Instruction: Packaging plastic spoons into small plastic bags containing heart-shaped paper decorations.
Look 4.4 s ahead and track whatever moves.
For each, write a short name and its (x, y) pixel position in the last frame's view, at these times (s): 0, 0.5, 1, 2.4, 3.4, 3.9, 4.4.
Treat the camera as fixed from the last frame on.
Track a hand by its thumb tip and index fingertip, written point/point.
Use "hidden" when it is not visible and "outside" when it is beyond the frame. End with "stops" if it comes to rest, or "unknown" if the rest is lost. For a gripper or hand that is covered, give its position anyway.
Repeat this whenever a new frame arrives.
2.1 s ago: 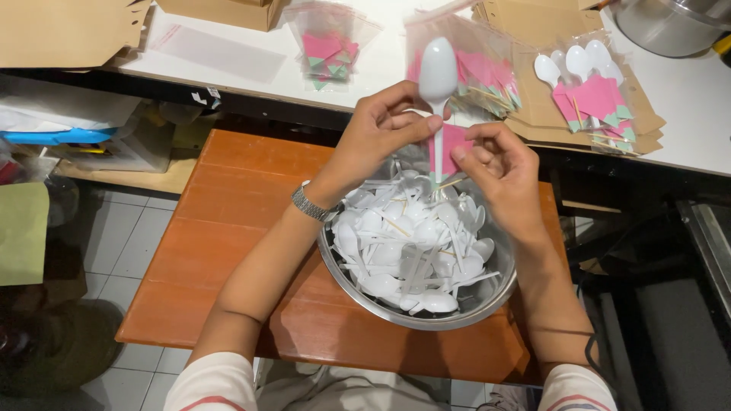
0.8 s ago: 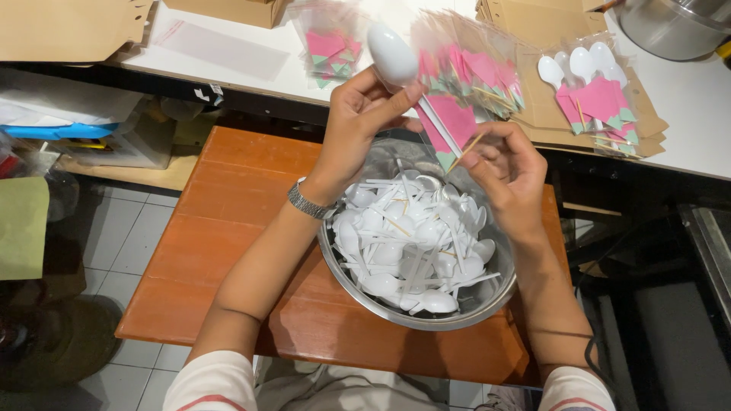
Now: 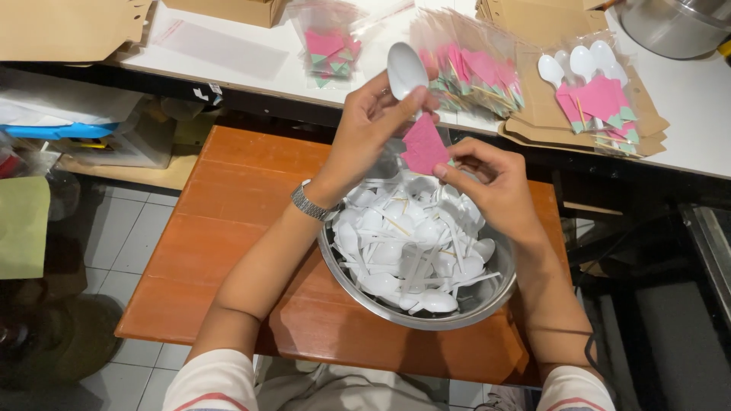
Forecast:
clear bag with spoon and pink decoration: (419, 123) (404, 137) (435, 114) (599, 89) stops
white plastic spoon: hidden hidden hidden hidden hidden (487, 206) (611, 137)
left hand: (421, 95)/(432, 82) (369, 59)/(401, 74) (415, 94)/(415, 79) (451, 141)/(456, 142) (420, 96)/(440, 95) (434, 124)/(440, 121) (424, 107)/(433, 108)
right hand: (436, 170)/(438, 161) (429, 176)/(433, 179) (453, 157)/(458, 136) (532, 95)/(529, 92) (449, 238)/(436, 209) (478, 212)/(468, 176) (667, 136)/(659, 73)

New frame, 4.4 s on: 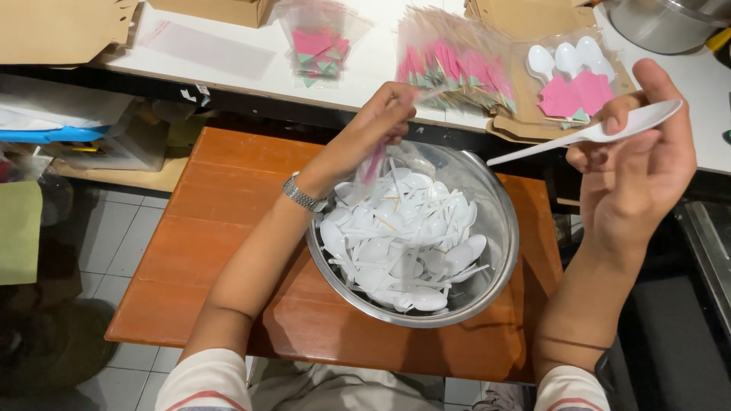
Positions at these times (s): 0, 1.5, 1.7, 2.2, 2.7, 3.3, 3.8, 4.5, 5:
clear bag with pink decoration: (375, 158) (405, 183) (395, 192) (419, 160) (430, 136) (416, 134) (410, 132) (398, 129) (503, 81)
white plastic spoon: (594, 132) (458, 149) (424, 172) (425, 135) (419, 122) (398, 113) (390, 111) (382, 118) (499, 50)
left hand: (410, 106)/(420, 107) (446, 167)/(453, 150) (444, 160)/(449, 137) (406, 90)/(412, 77) (425, 117)/(431, 110) (398, 86)/(414, 76) (364, 58)/(407, 68) (363, 64)/(356, 74) (381, 73)/(343, 21)
right hand: (647, 130)/(640, 68) (471, 128)/(502, 122) (462, 137)/(452, 133) (425, 164)/(427, 162) (426, 149)/(431, 139) (419, 166)/(426, 163) (422, 174)/(429, 184) (401, 205)/(437, 108) (524, 106)/(516, 124)

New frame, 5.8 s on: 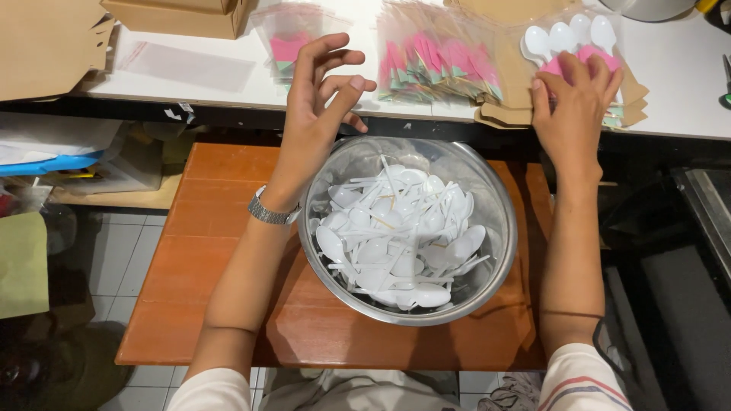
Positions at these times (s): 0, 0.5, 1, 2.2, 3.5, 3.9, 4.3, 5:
clear bag with pink decoration: hidden (487, 68) (394, 157) (373, 157) (392, 173) (390, 182) (395, 186) (396, 186)
white plastic spoon: hidden hidden hidden (588, 139) (560, 106) (507, 114) (466, 128) (437, 150)
left hand: (359, 82)/(345, 42) (383, 100)/(391, 92) (388, 124)/(409, 117) (384, 102)/(380, 107) (424, 149)/(422, 134) (431, 156)/(427, 139) (433, 164)/(435, 153) (435, 170)/(435, 147)
right hand: (537, 81)/(535, 81) (520, 76)/(510, 69) (424, 191)/(424, 198) (574, 145)/(575, 127) (517, 104)/(621, 59) (473, 114)/(554, 67) (441, 146)/(491, 79) (443, 151)/(472, 107)

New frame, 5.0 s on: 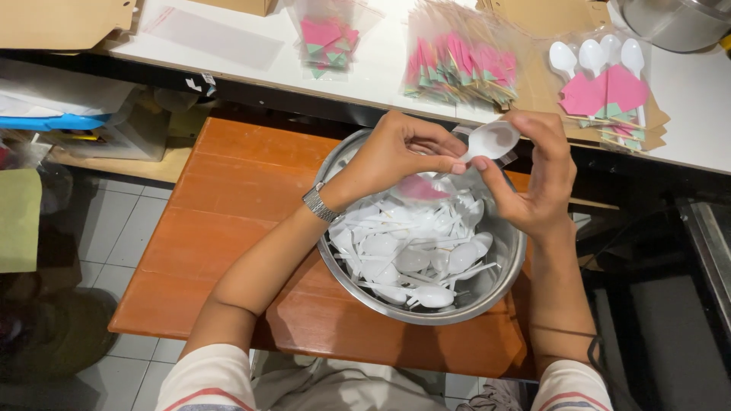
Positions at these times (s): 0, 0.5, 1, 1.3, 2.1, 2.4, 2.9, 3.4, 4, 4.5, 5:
clear bag with pink decoration: (424, 184) (417, 179) (435, 152) (442, 132) (406, 151) (421, 144) (571, 75) (615, 80) stops
white plastic spoon: (473, 152) (432, 147) (442, 110) (439, 94) (411, 131) (415, 124) (558, 40) (607, 52) stops
clear bag with pink decoration: hidden hidden hidden hidden hidden hidden hidden hidden (499, 77) (403, 165) (406, 153)
left hand: (466, 172)/(468, 149) (447, 113)/(444, 94) (441, 116)/(435, 96) (440, 107)/(410, 49) (405, 83)/(461, 63) (422, 88)/(430, 75) (406, 73)/(386, 45) (409, 80)/(391, 42) (427, 97)/(427, 88) (429, 124)/(446, 120) (427, 108)/(443, 110)
right hand: (477, 154)/(517, 113) (442, 182)/(455, 127) (437, 193)/(439, 187) (451, 151)/(464, 153) (420, 184)/(423, 178) (450, 168)/(425, 148) (553, 103)/(609, 67) (626, 85)/(670, 59) (512, 101)/(507, 96) (432, 216)/(429, 223) (438, 245)/(444, 232)

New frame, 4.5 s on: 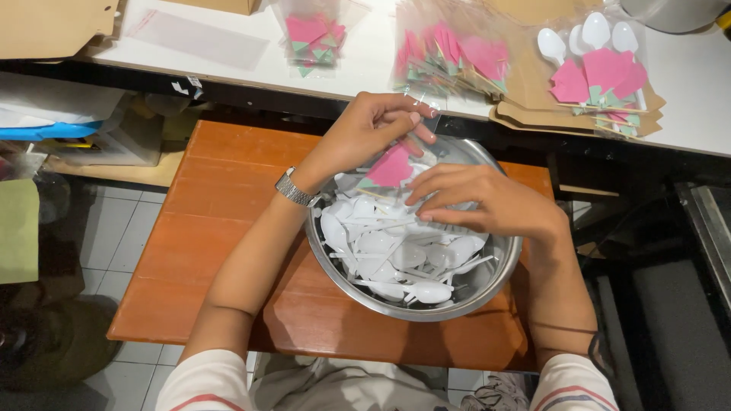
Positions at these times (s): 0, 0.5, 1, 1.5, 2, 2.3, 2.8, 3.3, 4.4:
clear bag with pink decoration: (392, 162) (392, 150) (398, 143) (435, 139) (403, 197) (407, 198) (408, 181) (380, 177) (405, 123)
white plastic spoon: hidden hidden (473, 187) (563, 117) (480, 139) (449, 157) (418, 142) (384, 146) (417, 86)
left hand: (416, 119)/(433, 115) (412, 103)/(429, 105) (429, 119)/(431, 123) (449, 154)/(448, 151) (451, 172)/(454, 172) (453, 177)/(447, 180) (434, 117)/(441, 93) (403, 81)/(411, 93) (421, 105)/(431, 86)
right hand: (421, 213)/(419, 220) (432, 241)/(438, 228) (497, 168)/(492, 167) (640, 110)/(638, 96) (523, 107)/(535, 96) (468, 129)/(485, 127) (446, 163)/(457, 117) (406, 195)/(408, 193) (437, 139)/(436, 142)

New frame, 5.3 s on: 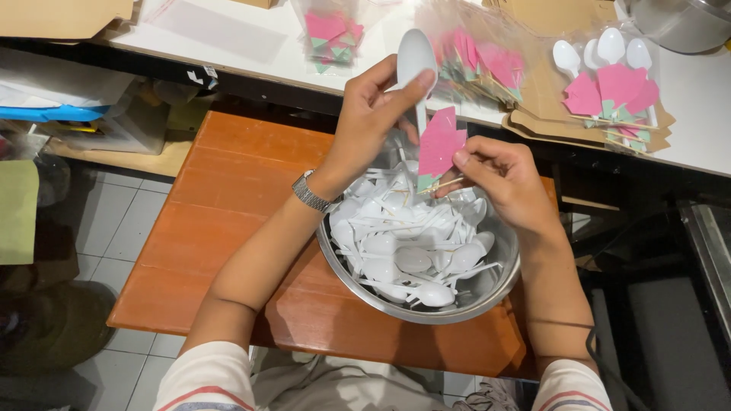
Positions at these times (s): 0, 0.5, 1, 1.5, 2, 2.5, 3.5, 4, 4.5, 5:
clear bag with pink decoration: (435, 137) (431, 141) (626, 73) (644, 79) (649, 82) stops
white plastic spoon: (420, 103) (409, 113) (605, 37) (628, 51) (637, 55) stops
white plastic utensil: hidden hidden hidden hidden hidden hidden hidden (440, 228) (464, 226) (436, 223)
left hand: (428, 82)/(434, 81) (408, 58)/(415, 73) (377, 50)/(376, 14) (391, 58)/(394, 31) (398, 61)/(400, 42) (402, 63)/(407, 44) (433, 90)/(450, 106) (429, 86)/(440, 80) (441, 92)/(443, 91) (436, 91)/(441, 85)
right hand: (453, 157)/(446, 171) (440, 172)/(447, 174) (637, 92)/(647, 73) (550, 91)/(572, 100) (543, 105)/(538, 97) (504, 103)/(515, 62) (443, 225)/(425, 198) (454, 229)/(448, 226) (471, 226)/(475, 227) (454, 221)/(442, 225)

